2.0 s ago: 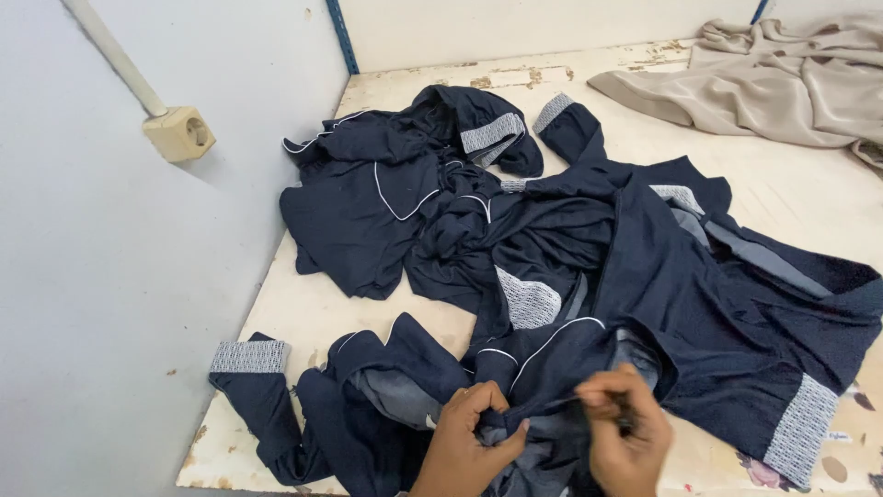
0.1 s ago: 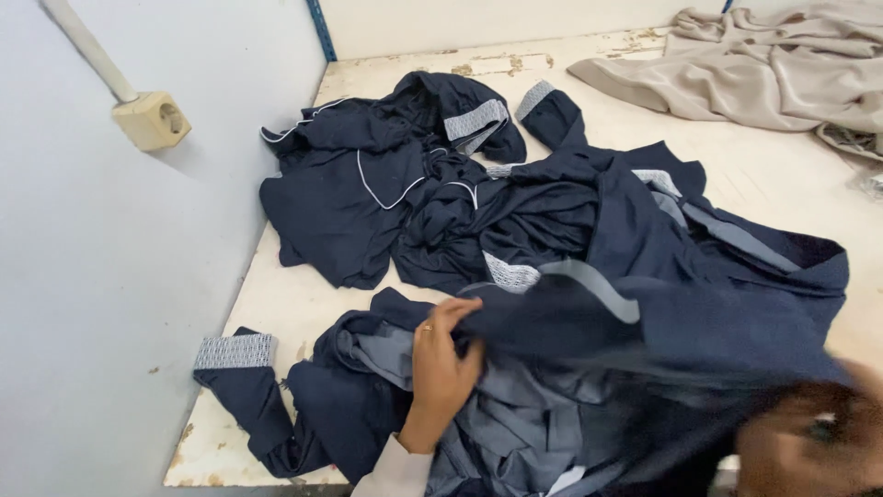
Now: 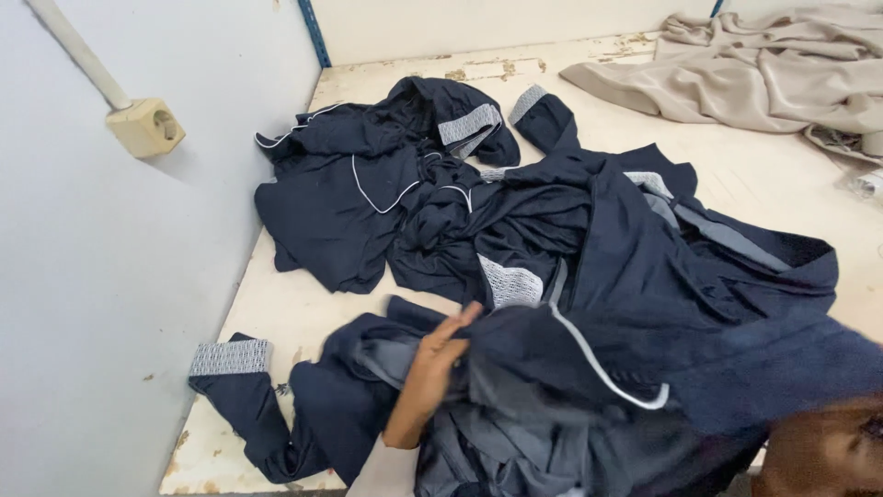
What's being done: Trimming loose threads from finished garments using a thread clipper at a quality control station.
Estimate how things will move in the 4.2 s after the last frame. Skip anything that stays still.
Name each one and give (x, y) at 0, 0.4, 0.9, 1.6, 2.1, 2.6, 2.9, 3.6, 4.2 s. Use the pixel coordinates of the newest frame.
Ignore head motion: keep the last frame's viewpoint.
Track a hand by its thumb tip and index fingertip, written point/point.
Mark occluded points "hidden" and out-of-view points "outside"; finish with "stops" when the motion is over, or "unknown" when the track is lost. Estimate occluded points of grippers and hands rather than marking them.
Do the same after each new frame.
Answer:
navy shirt with grey inner side: (538, 393) (495, 384) (498, 370) (498, 369) (492, 367) stops
teal thread clipper: (772, 397) (656, 319) (537, 401) (552, 404) (557, 399) (530, 402) (536, 404) (546, 417) (483, 389)
left hand: (459, 340)/(478, 320) (365, 300)/(356, 310) (483, 388)/(475, 371) (498, 408)/(492, 380) (494, 410)/(482, 389) (493, 409)/(461, 373) (497, 411)/(460, 374) (477, 391)/(464, 369) (461, 393)/(433, 370)

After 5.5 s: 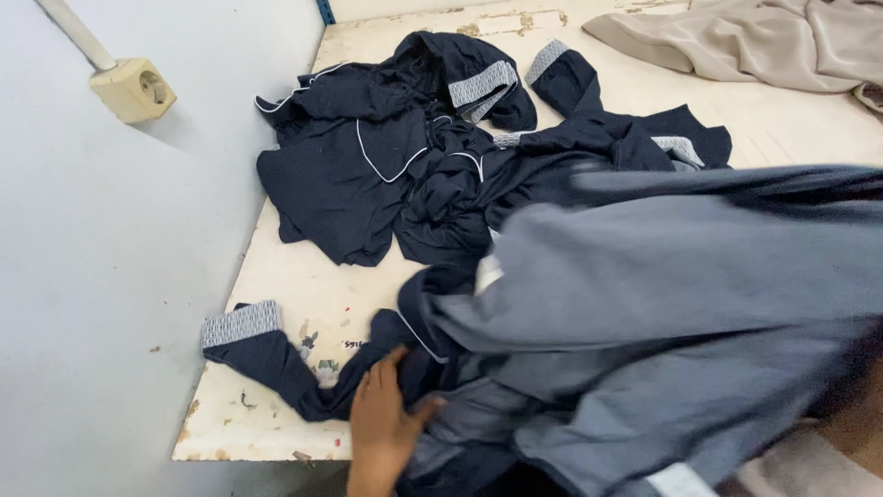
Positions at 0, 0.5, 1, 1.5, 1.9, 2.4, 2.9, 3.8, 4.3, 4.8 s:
navy shirt with grey inner side: (593, 324) (480, 258) (466, 298) (464, 287) (463, 291) (458, 287) (442, 288) (430, 295) (443, 295) (450, 302)
teal thread clipper: hidden (729, 198) (661, 370) (617, 356) (589, 337) (684, 354) (640, 412) hidden hidden (645, 462)
left hand: (441, 400)/(405, 355) (197, 216)/(94, 147) (479, 407)/(465, 337) (476, 340)/(455, 313) (558, 318)/(555, 300) (519, 335)/(489, 325) (432, 318)/(406, 292) outside/(549, 479) (505, 429)/(522, 383) (519, 455)/(565, 389)

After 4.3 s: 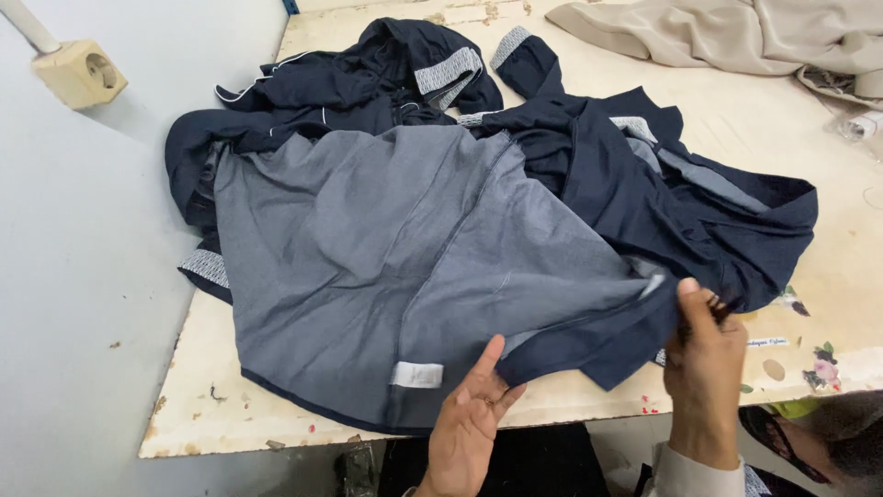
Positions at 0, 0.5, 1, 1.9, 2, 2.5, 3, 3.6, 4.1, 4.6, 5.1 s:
navy shirt with grey inner side: (414, 269) (420, 270) (418, 271) (419, 275) (427, 277) (414, 278) (414, 277) (418, 276) (420, 277) (421, 281) (424, 286)
teal thread clipper: hidden (610, 412) (647, 416) (606, 419) (602, 448) (577, 400) (578, 400) (581, 402) (590, 411) (593, 424) (593, 429)
left hand: (478, 392)/(495, 350) (489, 408)/(534, 349) (509, 379)/(527, 343) (527, 391)/(552, 367) (528, 388)/(513, 429) (538, 378)/(546, 349) (540, 384)/(524, 330) (546, 390)/(504, 321) (556, 396)/(506, 320) (554, 407)/(493, 333) (563, 417)/(496, 336)
right hand: (687, 282)/(699, 314) (557, 397)/(561, 359) (603, 395)/(605, 403) (561, 390)/(564, 395) (554, 415)/(549, 420) (576, 403)/(590, 387) (581, 398)/(593, 386) (580, 400)/(595, 391) (584, 408)/(594, 390) (587, 417)/(611, 410) (592, 429)/(602, 425)

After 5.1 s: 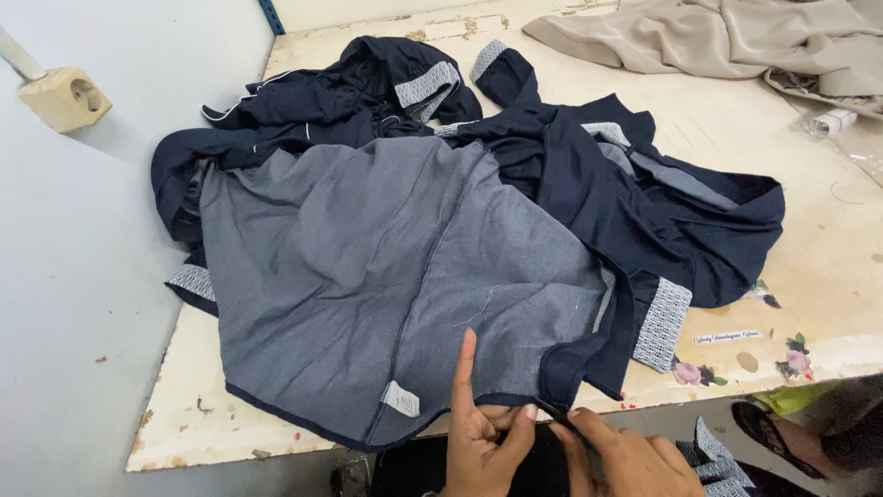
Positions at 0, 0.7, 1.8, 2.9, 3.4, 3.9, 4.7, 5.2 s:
teal thread clipper: (563, 420) (572, 450) (582, 460) (557, 452) (525, 454) (522, 457) (552, 470) (554, 478)
left hand: (531, 408)/(468, 334) (533, 434)/(481, 350) (498, 480)/(491, 462) (490, 440)/(452, 393) (494, 455)/(457, 402) (495, 459)/(460, 413) (493, 461)/(462, 418) (519, 470)/(511, 468)
right hand: (561, 420)/(572, 415) outside/(567, 444) (549, 456)/(542, 449) (535, 455)/(549, 433) (515, 454)/(533, 440) (510, 462)/(531, 445) (534, 469)/(545, 451) (534, 458)/(529, 470)

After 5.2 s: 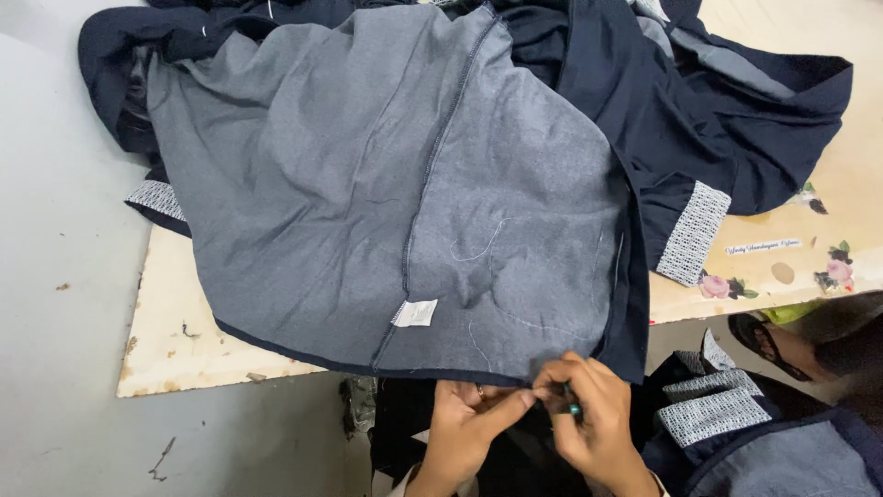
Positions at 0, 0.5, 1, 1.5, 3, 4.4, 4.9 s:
teal thread clipper: (571, 402) (573, 385) (567, 377) (534, 397) (524, 402) (649, 398) (582, 400)
left hand: (531, 393)/(523, 392) (517, 369)/(499, 333) (521, 363)/(507, 378) (486, 343)/(465, 314) (501, 346)/(503, 321) (468, 318)/(457, 286) (491, 337)/(492, 335)
right hand: (549, 382)/(543, 393) (540, 377)/(554, 366) (538, 368)/(544, 368) (523, 383)/(529, 359) (534, 369)/(528, 350) (599, 371)/(606, 387) (601, 379)/(555, 368)

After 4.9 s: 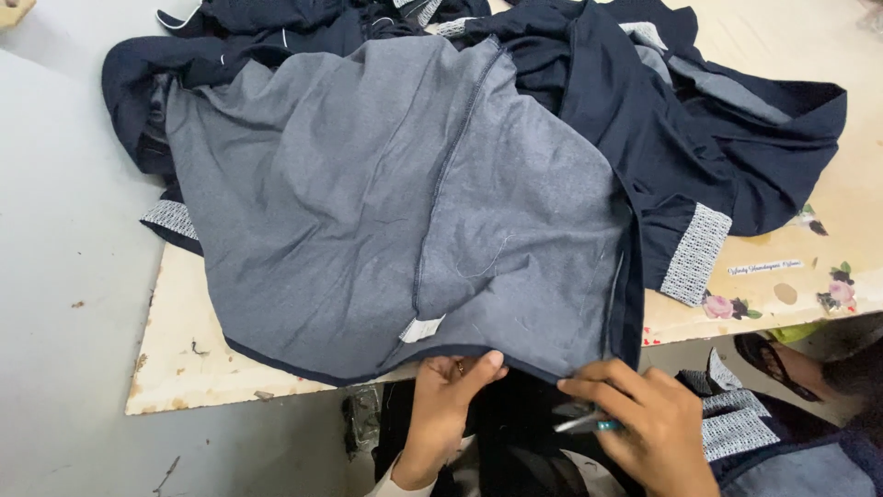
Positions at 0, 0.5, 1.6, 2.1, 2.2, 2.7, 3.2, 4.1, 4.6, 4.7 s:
teal thread clipper: (589, 420) (569, 420) (560, 399) (569, 411) (574, 411) (541, 404) (549, 407) (553, 442) (579, 431) (586, 435)
left hand: (498, 356)/(499, 354) (531, 396)/(520, 372) (521, 392)/(500, 381) (516, 404)/(504, 395) (511, 397)/(486, 395) (509, 407)/(488, 404) (511, 404)/(492, 413) (511, 409)/(500, 402) (514, 408)/(498, 418) (518, 410)/(483, 430)
right hand: (607, 398)/(562, 386) (539, 401)/(525, 371) (526, 395)/(544, 395) (565, 395)/(538, 384) (576, 396)/(540, 381) (519, 408)/(542, 390) (523, 407)/(540, 398) (517, 417)/(515, 401) (545, 419)/(546, 430) (549, 427)/(550, 434)

